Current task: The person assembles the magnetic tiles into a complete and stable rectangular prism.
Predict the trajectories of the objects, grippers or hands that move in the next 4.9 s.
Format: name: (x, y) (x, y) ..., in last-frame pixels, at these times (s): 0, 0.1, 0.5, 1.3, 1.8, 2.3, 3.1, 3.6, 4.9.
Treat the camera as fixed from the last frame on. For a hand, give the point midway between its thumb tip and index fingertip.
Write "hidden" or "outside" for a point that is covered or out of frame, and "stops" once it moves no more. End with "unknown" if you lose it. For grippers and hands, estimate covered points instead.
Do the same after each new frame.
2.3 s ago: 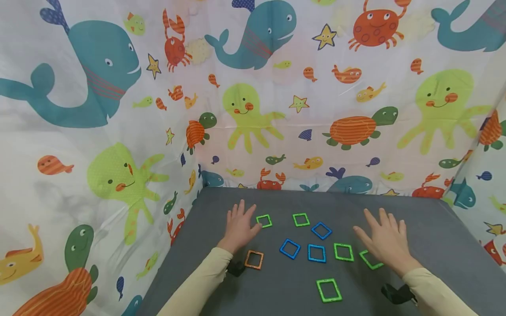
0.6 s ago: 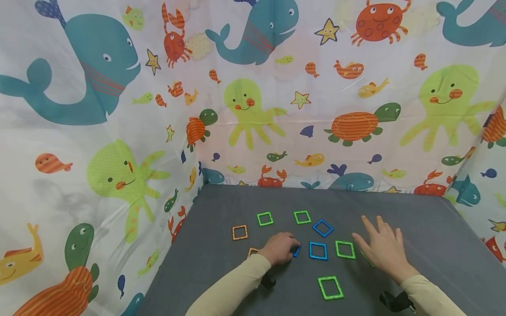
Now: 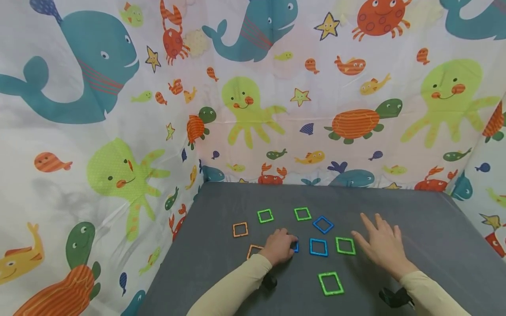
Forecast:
blue square magnetic tile: (319, 248) (319, 248) (319, 248) (315, 247) (309, 246) stops
left hand: (296, 243) (296, 242) (295, 243) (294, 244) (293, 244) (293, 245) (294, 243) (293, 244) (250, 225)
right hand: (356, 223) (353, 225) (329, 240) (315, 249) (308, 247) stops

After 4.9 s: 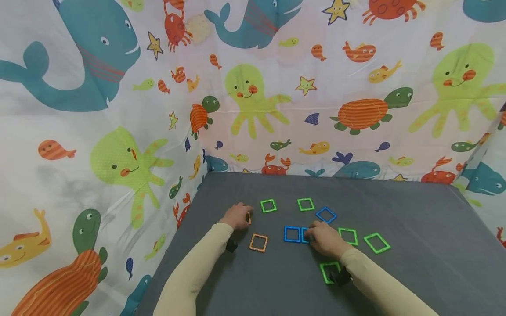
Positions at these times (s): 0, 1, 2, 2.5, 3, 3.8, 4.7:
orange square magnetic tile: (247, 218) (247, 221) (257, 221) (274, 220) (280, 225) (282, 228) (282, 229)
left hand: (253, 216) (251, 221) (262, 221) (278, 221) (284, 226) (286, 230) (287, 231)

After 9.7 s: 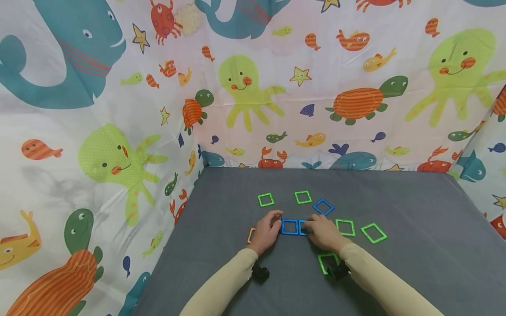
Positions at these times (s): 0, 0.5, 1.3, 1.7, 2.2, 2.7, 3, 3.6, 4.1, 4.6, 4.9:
blue square magnetic tile: (323, 207) (323, 207) (320, 206) (320, 206) (320, 206) (327, 201) (326, 202) (308, 202) (296, 207) (291, 210) (290, 213)
right hand: (307, 230) (309, 216) (319, 209) (319, 210) (322, 206) (331, 198) (332, 198) (315, 198) (300, 201) (295, 204) (293, 206)

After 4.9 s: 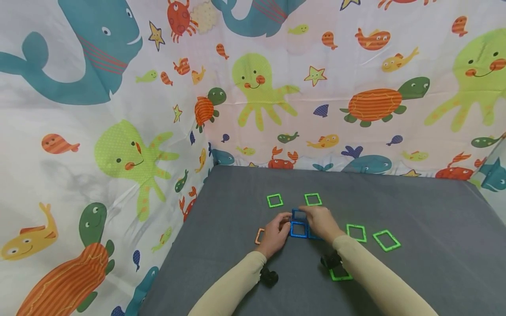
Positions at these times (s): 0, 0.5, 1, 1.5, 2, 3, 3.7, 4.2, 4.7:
right hand: (303, 208) (303, 209) (302, 210) (302, 210) (301, 211) (314, 207) (345, 224) (353, 233) (353, 235)

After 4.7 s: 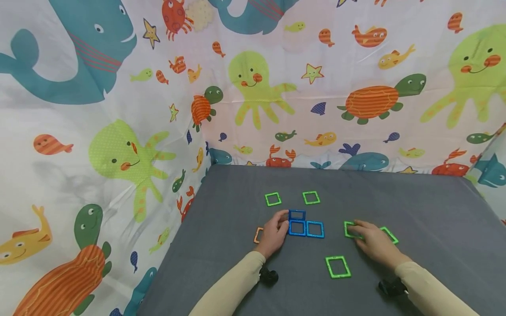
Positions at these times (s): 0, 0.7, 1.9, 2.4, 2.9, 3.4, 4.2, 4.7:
green square magnetic tile: (354, 229) (352, 225) (346, 216) (328, 213) (317, 214) stops
right hand: (351, 232) (351, 226) (348, 210) (329, 208) (319, 209) (316, 210) stops

